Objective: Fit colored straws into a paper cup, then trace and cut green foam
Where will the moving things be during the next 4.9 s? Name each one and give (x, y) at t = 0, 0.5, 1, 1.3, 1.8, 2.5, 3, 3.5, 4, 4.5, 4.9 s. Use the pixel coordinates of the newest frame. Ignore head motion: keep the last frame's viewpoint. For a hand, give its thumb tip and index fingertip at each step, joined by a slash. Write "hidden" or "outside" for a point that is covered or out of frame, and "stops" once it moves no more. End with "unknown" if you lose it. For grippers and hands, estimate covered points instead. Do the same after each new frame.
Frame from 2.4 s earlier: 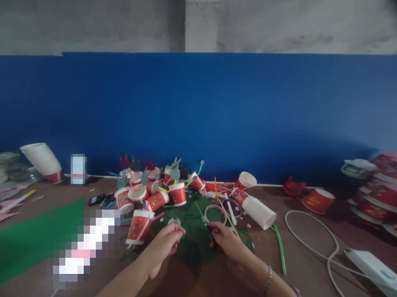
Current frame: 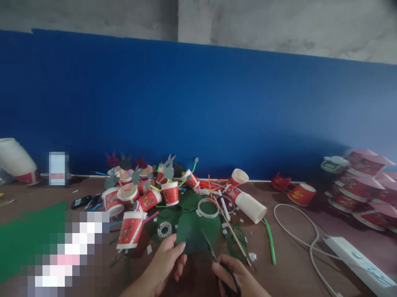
black-handled scissors: (218, 263) (220, 256) (220, 253) (219, 251) (215, 247) (211, 242) (209, 240) (209, 237) (207, 231) (204, 225) (201, 221)
small dark green foam piece: (197, 233) (197, 232) (197, 233) (198, 233) (195, 231) (191, 232) stops
right hand: (210, 262)/(216, 277) (213, 257)/(220, 268) (211, 263)/(218, 254) (213, 256)/(219, 262) (209, 253)/(216, 259) (204, 249)/(206, 251) (202, 242)/(201, 247) (202, 238)/(205, 244) (204, 234)/(210, 239) (202, 230)/(204, 233) (201, 226)/(200, 229)

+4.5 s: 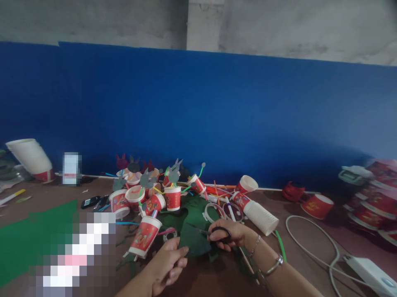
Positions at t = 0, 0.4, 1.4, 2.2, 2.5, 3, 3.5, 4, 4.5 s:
black-handled scissors: (212, 233) (208, 229) (207, 215) (215, 220) (215, 220) (203, 229) stops
small dark green foam piece: (194, 240) (194, 240) (188, 225) (190, 211) (192, 213) (181, 212) stops
left hand: (192, 245)/(188, 247) (192, 245)/(188, 247) (188, 231)/(184, 235) (197, 220)/(190, 234) (203, 223)/(194, 238) (193, 219)/(192, 230) (194, 222)/(193, 227) (195, 222)/(194, 233) (194, 221)/(195, 228)
right hand: (210, 238)/(211, 242) (208, 235)/(207, 238) (205, 223)/(203, 216) (203, 223)/(208, 217) (203, 222)/(208, 217) (196, 233)/(196, 235) stops

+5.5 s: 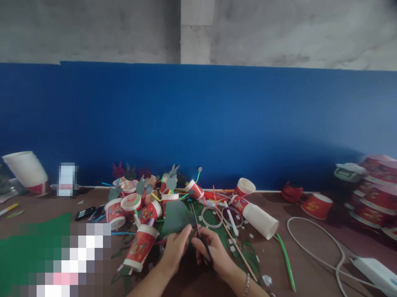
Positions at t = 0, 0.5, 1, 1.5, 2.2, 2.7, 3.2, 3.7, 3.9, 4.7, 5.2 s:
small dark green foam piece: (177, 217) (178, 214) (180, 211) (180, 210) (182, 206) (185, 204) (188, 206) (192, 208) (197, 211) (200, 219) (200, 218)
left hand: (192, 223)/(183, 248) (190, 222)/(183, 246) (190, 222)/(182, 240) (189, 221)/(183, 236) (186, 219)/(183, 231) (181, 216)/(182, 223) (189, 221)/(190, 228) (189, 221)/(188, 229) (186, 219)/(185, 227) stops

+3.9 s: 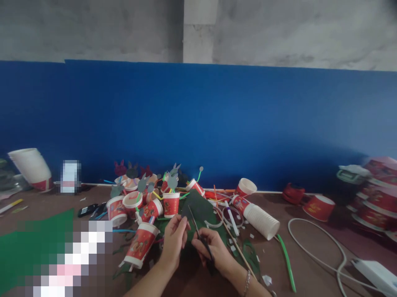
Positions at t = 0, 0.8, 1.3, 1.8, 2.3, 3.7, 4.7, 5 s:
small dark green foam piece: (198, 210) (201, 218) (201, 217) (201, 217) (201, 217) (203, 220) (204, 223) (205, 223)

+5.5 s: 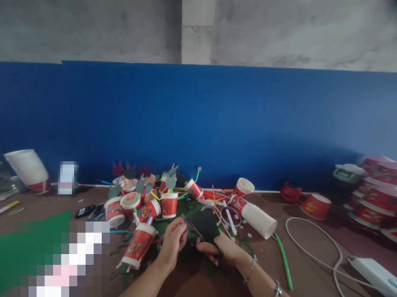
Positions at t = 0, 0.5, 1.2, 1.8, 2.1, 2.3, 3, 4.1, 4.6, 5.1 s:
black-handled scissors: (202, 238) (204, 239) (205, 229) (206, 227) (217, 218) (218, 218) (201, 233) stops
small dark green foam piece: (204, 224) (203, 222) (199, 238) (198, 233) (202, 215) (201, 214) (171, 207) (179, 213) stops
left hand: (187, 224)/(182, 233) (186, 225)/(181, 232) (189, 233)/(186, 235) (191, 241)/(200, 222) (203, 256)/(214, 232) (195, 232)/(193, 226) (176, 214)/(177, 225) (187, 220)/(182, 248) (186, 220)/(182, 246) (188, 219)/(186, 242)
right hand: (197, 247)/(199, 249) (197, 251)/(201, 251) (199, 234)/(201, 241) (198, 231)/(199, 234) (208, 218)/(212, 225) (209, 218)/(213, 226) (190, 240)/(194, 244) (189, 240)/(191, 245) (188, 238)/(191, 245) (189, 237)/(193, 243)

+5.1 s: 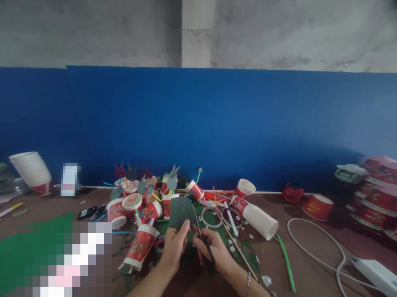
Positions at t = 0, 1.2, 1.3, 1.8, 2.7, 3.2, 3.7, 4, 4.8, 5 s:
small dark green foam piece: (182, 214) (181, 215) (182, 215) (182, 215) (185, 215) (186, 214) (191, 211) (195, 213) (198, 217) (199, 217)
left hand: (189, 220)/(188, 243) (190, 222)/(184, 241) (191, 222)/(185, 238) (190, 222)/(184, 232) (190, 222)/(186, 235) (193, 223)/(189, 234) (186, 217)/(184, 219) (189, 218)/(186, 223) (190, 220)/(187, 230) (190, 220)/(187, 230)
right hand: (191, 238)/(195, 244) (190, 241)/(195, 247) (190, 242)/(196, 247) (190, 242)/(196, 248) (191, 241)/(199, 247) (193, 238)/(195, 232) (193, 241)/(195, 224) (193, 240)/(194, 225) (194, 242)/(194, 231) (195, 245)/(195, 233)

